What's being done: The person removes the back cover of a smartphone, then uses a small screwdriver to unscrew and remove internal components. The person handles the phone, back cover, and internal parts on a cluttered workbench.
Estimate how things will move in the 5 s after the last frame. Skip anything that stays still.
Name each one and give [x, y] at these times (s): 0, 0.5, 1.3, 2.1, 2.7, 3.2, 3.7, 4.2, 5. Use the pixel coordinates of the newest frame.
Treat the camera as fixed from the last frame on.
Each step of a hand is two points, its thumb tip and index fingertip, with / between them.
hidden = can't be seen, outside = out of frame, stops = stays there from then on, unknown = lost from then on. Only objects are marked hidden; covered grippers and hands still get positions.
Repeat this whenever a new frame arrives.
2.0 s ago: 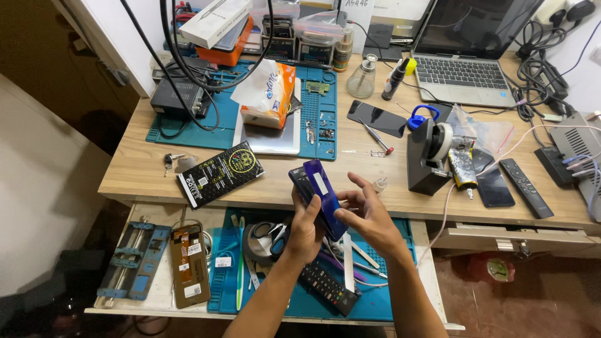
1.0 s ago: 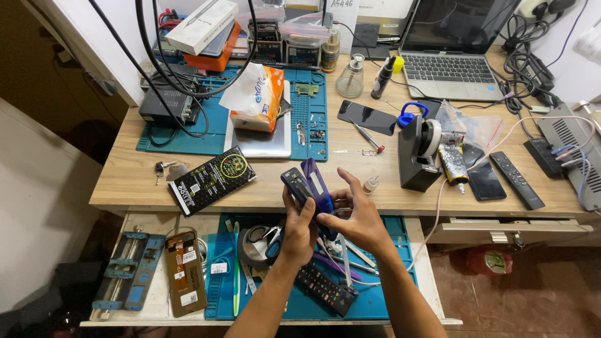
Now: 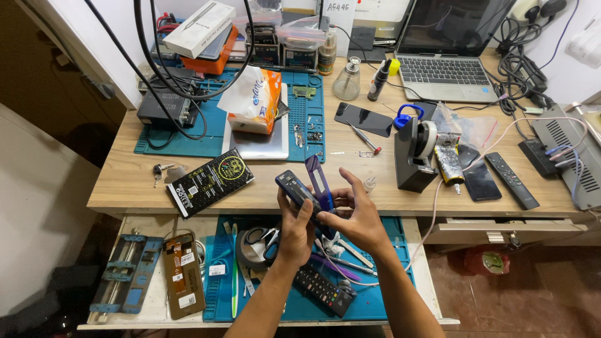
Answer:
blue smartphone body: [300, 198] [300, 198] [300, 199] [317, 218] [326, 235] [332, 247] [330, 259] [360, 258] [336, 205]
phone back cover: [320, 189] [323, 186] [326, 180] [352, 209] [368, 226] [367, 236] [345, 248] [368, 257] [346, 201]
left hand: [308, 201]/[287, 181] [310, 201]/[286, 181] [307, 199]/[282, 182] [342, 251]/[309, 195] [354, 262]/[322, 209] [358, 265]/[321, 221] [346, 254]/[323, 242] [370, 277]/[379, 283] [338, 216]/[328, 162]
right hand: [319, 217]/[341, 169] [319, 216]/[343, 169] [321, 212]/[349, 167] [344, 242]/[367, 179] [356, 252]/[377, 186] [361, 257]/[377, 194] [372, 225]/[361, 200] [374, 264]/[360, 213] [332, 241]/[355, 166]

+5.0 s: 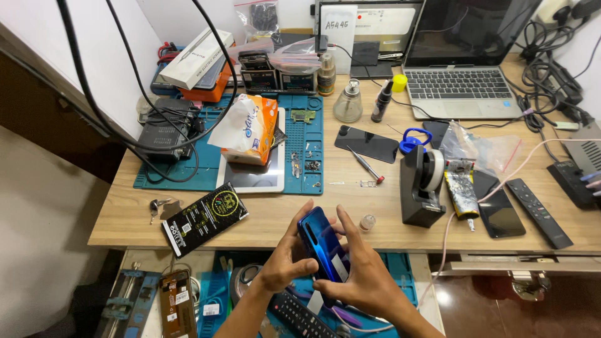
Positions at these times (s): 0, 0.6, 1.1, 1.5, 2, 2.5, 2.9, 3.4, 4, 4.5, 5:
phone back cover: [328, 244] [318, 237] [317, 242] [317, 243] [317, 244] [318, 245] [318, 245] [315, 242] [318, 248] [320, 250] [321, 252]
left hand: [315, 264]/[311, 202] [311, 254]/[303, 205] [309, 264]/[302, 209] [309, 263]/[305, 213] [312, 265]/[300, 213] [315, 268]/[299, 213] [316, 269]/[301, 214] [310, 265]/[302, 213] [311, 253]/[313, 220] [316, 257]/[321, 227] [315, 255]/[321, 228]
right hand: [315, 285]/[340, 206] [318, 263]/[332, 208] [320, 272]/[332, 216] [317, 272]/[331, 216] [313, 274]/[331, 217] [314, 275]/[332, 218] [316, 276]/[333, 218] [319, 270]/[330, 220] [320, 265]/[331, 221] [326, 260]/[333, 222] [329, 256]/[333, 222]

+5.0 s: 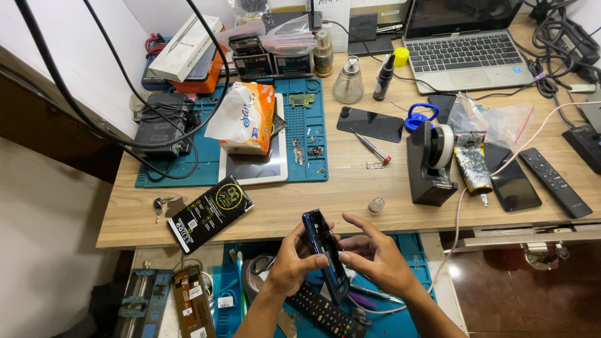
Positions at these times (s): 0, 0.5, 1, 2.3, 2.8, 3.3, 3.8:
phone back cover: [332, 251] [338, 245] [344, 246] [349, 242] [352, 240] [355, 239] [357, 238]
left hand: [326, 259]/[330, 223] [325, 258]/[327, 223] [323, 259]/[326, 223] [313, 257]/[323, 227] [309, 255]/[318, 228] [305, 250]/[320, 226] [303, 243]/[322, 223]
right hand: [341, 255]/[343, 215] [344, 252]/[342, 214] [348, 248]/[342, 215] [357, 245]/[342, 217] [361, 241]/[346, 218] [362, 238]/[348, 219] [367, 234]/[349, 221]

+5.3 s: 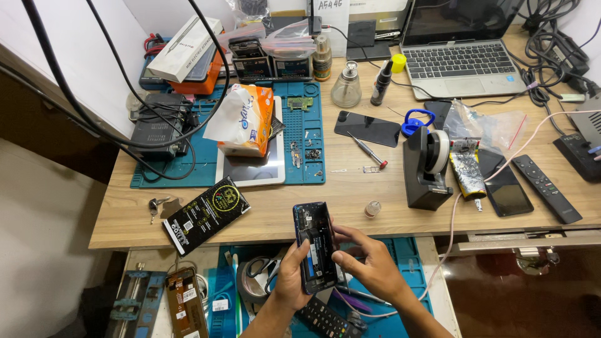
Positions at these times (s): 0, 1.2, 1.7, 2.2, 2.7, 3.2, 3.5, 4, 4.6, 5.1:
blue smartphone body: [314, 247] [312, 248] [311, 249] [320, 256] [322, 257] [321, 259] [321, 260] [319, 258] stops
phone back cover: [334, 244] [343, 242] [342, 244] [347, 262] [349, 269] [347, 271] stops
left hand: [309, 239]/[330, 223] [313, 242]/[321, 230] [314, 245]/[320, 230] [327, 256]/[332, 231] [330, 260]/[334, 232] [329, 261]/[333, 233] [329, 263]/[334, 231] [324, 260]/[332, 239] [322, 260]/[328, 232] [323, 259]/[327, 229]
right hand: [334, 254]/[330, 227] [350, 247]/[340, 234] [350, 247]/[348, 217] [345, 247]/[337, 229] [339, 244]/[332, 240] [335, 244]/[329, 239] [335, 242]/[329, 239] [337, 235]/[337, 236] [335, 240]/[327, 237] [333, 238]/[324, 236]

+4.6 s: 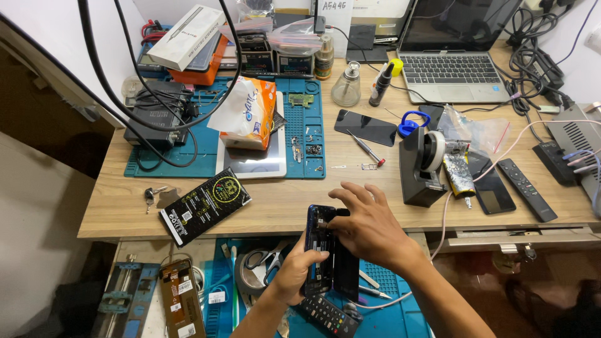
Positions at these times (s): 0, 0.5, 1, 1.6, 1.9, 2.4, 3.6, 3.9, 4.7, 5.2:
blue smartphone body: [319, 250] [319, 250] [320, 252] [320, 250] [317, 247] [311, 243] [305, 243] [304, 244] [313, 255] [315, 257]
phone back cover: [347, 261] [346, 261] [345, 262] [346, 259] [349, 253] [354, 242] [358, 235] [364, 236] [401, 235] [409, 229]
left hand: [326, 252]/[330, 225] [327, 251]/[329, 223] [329, 252]/[333, 226] [326, 251]/[333, 231] [323, 249]/[327, 229] [308, 238]/[324, 232] [304, 240]/[320, 217] [304, 240]/[322, 220] [312, 256]/[337, 239] [313, 259]/[339, 244]
right hand: [338, 233]/[330, 230] [337, 230]/[327, 229] [343, 229]/[332, 232] [345, 227]/[343, 229] [346, 223]/[337, 215] [346, 210]/[342, 176] [343, 199]/[339, 170] [346, 200]/[340, 169] [365, 206]/[346, 158] [373, 200]/[353, 149]

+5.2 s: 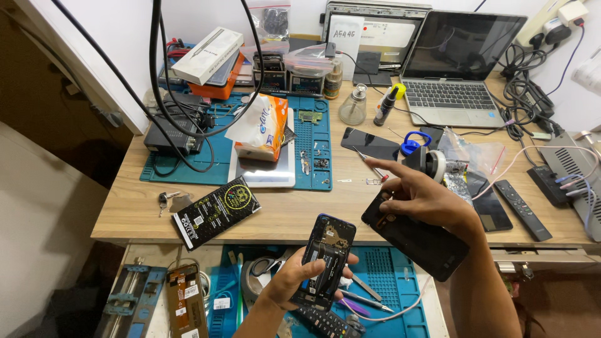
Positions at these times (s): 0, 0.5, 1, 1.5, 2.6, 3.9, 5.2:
blue smartphone body: [325, 261] [312, 252] [293, 240] [300, 242] [306, 243] [339, 215] [303, 252]
phone back cover: [415, 235] [391, 180] [364, 156] [348, 175] [340, 192] [352, 178] [352, 178]
small red-capped screwdriver: [372, 165] [372, 165] [372, 165] hidden hidden [388, 148] [388, 154]
left hand: [323, 261]/[347, 250] [309, 243]/[330, 230] [284, 229]/[306, 216] [294, 234]/[314, 217] [297, 237]/[314, 224] [347, 200]/[350, 200] [286, 237]/[311, 234]
right hand: [381, 208]/[363, 161] [398, 147]/[399, 122] [381, 144]/[377, 122] [359, 153]/[359, 142] [364, 149]/[362, 156] [385, 182]/[376, 176] [350, 229]/[357, 209]

